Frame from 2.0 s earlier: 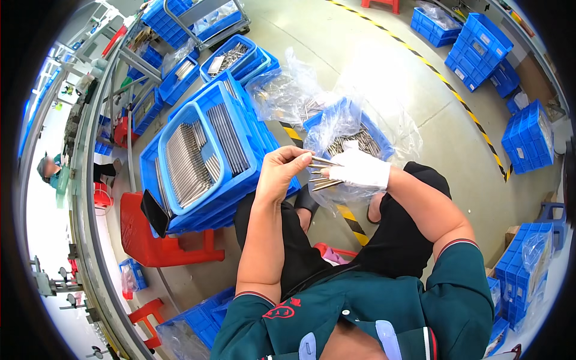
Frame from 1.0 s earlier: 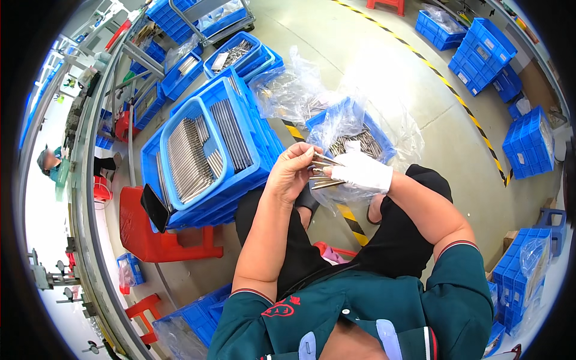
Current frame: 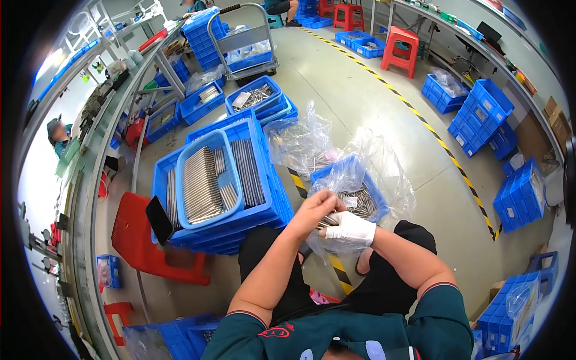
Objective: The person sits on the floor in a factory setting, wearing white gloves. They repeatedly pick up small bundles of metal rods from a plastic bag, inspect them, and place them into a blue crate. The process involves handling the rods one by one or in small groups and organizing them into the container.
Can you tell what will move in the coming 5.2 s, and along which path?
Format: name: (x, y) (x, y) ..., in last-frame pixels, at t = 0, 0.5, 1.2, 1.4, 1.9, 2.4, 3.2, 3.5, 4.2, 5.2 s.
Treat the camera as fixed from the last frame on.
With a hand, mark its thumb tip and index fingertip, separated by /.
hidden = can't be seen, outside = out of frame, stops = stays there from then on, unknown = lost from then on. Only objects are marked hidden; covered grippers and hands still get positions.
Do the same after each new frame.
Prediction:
bundle of metal rods: (329, 223) (337, 199) (333, 203) (328, 195) (327, 213) (331, 192) (337, 188) stops
left hand: (335, 199)/(340, 205) (310, 191)/(321, 191) (321, 189)/(329, 189) (310, 174)/(310, 179) (322, 179)/(316, 184) (303, 180)/(309, 188) (309, 187)/(319, 187) (312, 190)/(320, 188) (313, 195)/(319, 191) (303, 186)/(304, 188)
right hand: (321, 235)/(322, 234) (330, 189)/(328, 192) (339, 172)/(331, 186) (335, 179)/(327, 192) (323, 207)/(318, 215) (335, 195)/(334, 206) (338, 193)/(338, 199) stops

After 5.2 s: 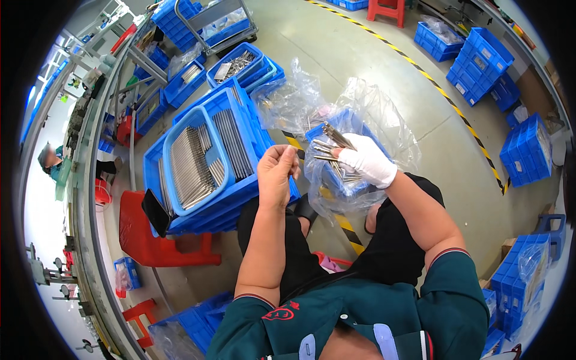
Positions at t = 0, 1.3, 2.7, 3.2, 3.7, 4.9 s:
bundle of metal rods: (333, 147) (325, 158) (322, 167) (324, 166) (324, 172) (327, 179)
left hand: (291, 148)/(294, 150) (303, 152)/(304, 159) (314, 162)/(311, 165) (308, 158)/(307, 162) (309, 161)/(307, 163) (310, 162)/(308, 164)
right hand: (335, 152)/(335, 155) (327, 164)/(335, 168) (324, 170)/(334, 174) (325, 168)/(337, 177) (324, 175)/(337, 184) (326, 181)/(336, 189)

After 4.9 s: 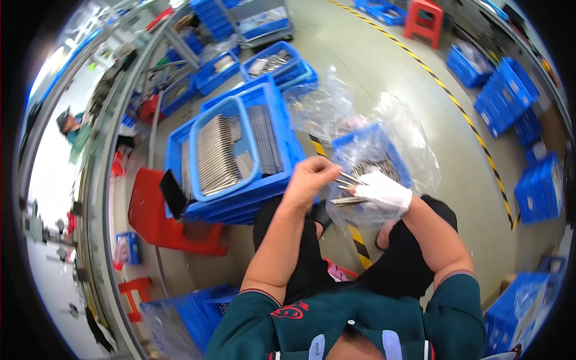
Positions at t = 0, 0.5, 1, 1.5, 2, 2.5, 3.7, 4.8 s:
bundle of metal rods: (351, 189) (357, 173) (350, 205) (250, 144) (247, 126) (243, 128) (235, 127) (235, 127)
left hand: (338, 170)/(335, 172) (323, 152)/(332, 159) (351, 169)/(358, 174) (350, 161)/(356, 175) (365, 181)/(367, 162) (348, 176)/(353, 155) (346, 174)/(346, 175) (348, 171)/(349, 172)
right hand: (352, 191)/(359, 200) (359, 172)/(360, 180) (338, 208)/(337, 206) (247, 149)/(255, 150) (243, 115)/(249, 113) (237, 115)/(243, 112) (369, 115)/(371, 117) (371, 192)/(371, 192)

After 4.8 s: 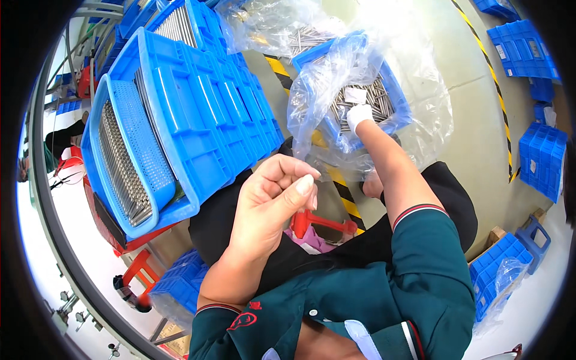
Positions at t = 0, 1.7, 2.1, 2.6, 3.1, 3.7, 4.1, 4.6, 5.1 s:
bundle of metal rods: hidden hidden (353, 95) (359, 99) (356, 146) (322, 145) (326, 149) (327, 153) (322, 159)
left hand: (308, 181)/(312, 173) (301, 191)/(310, 187) (299, 188)/(309, 186) (285, 174)/(296, 173) (270, 145)/(281, 145) (264, 137)/(277, 137) (278, 151)/(289, 149) (277, 154)/(289, 156) (278, 163)/(288, 163)
right hand: (354, 118)/(354, 117) (357, 97)/(355, 91) (346, 99)/(345, 95) (362, 109)/(364, 105) (363, 163)/(340, 174) (324, 166)/(332, 160) (330, 172)/(339, 159) (331, 176)/(341, 163) (328, 180)/(340, 166)

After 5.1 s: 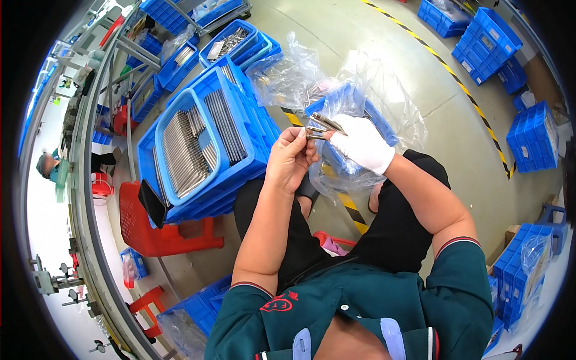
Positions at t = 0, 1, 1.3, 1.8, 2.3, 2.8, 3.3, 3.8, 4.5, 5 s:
bundle of metal rods: (324, 128) (323, 139) (324, 134) (322, 143) (321, 144) (321, 151) (323, 150) (320, 148) stops
left hand: (302, 131)/(307, 134) (308, 136)/(306, 138) (295, 129)/(296, 132) (302, 135)/(305, 137) (299, 138)/(299, 137) (307, 142)/(305, 141) (310, 141)/(307, 142) (304, 139)/(307, 140) (304, 140)/(307, 137) (295, 135)/(306, 132)
right hand: (328, 136)/(335, 135) (327, 145)/(336, 141) (328, 143)/(336, 144) (325, 150)/(332, 158) (325, 152)/(330, 160) (322, 155)/(332, 159) (322, 154)/(332, 162) (321, 154)/(333, 157) (323, 153)/(333, 155) (322, 150)/(331, 153)

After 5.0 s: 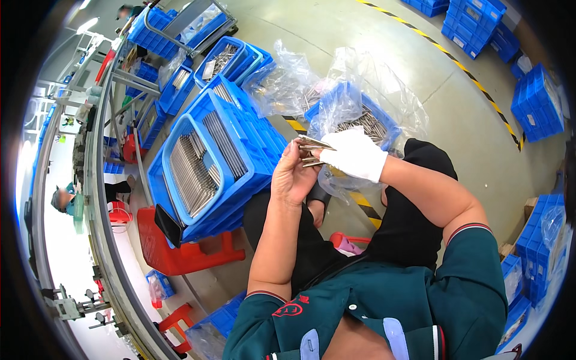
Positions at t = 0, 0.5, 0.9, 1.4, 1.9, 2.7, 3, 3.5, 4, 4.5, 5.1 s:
bundle of metal rods: (313, 150) (314, 152) (312, 150) (310, 153) (314, 151) (318, 149) (326, 147) (365, 140) (393, 131) (408, 132) (367, 121)
single metal rod: hidden hidden hidden hidden hidden hidden hidden (328, 116) (268, 74) (280, 107) hidden
left hand: (290, 143)/(300, 139) (295, 146)/(302, 140) (293, 147)/(300, 140) (288, 147)/(292, 143) (293, 146)/(300, 143) (290, 138)/(298, 137) (302, 134)/(311, 136) (299, 105)/(304, 114) (260, 77)/(261, 84) (293, 108)/(289, 111) (290, 81)/(291, 77)
right hand: (318, 155)/(328, 156) (322, 155)/(331, 155) (319, 154)/(330, 154) (316, 156)/(324, 156) (318, 155)/(328, 154) (321, 154)/(331, 158) (328, 149)/(336, 159) (366, 141)/(364, 149) (393, 132)/(394, 142) (406, 135)/(404, 140) (365, 122)/(369, 132)

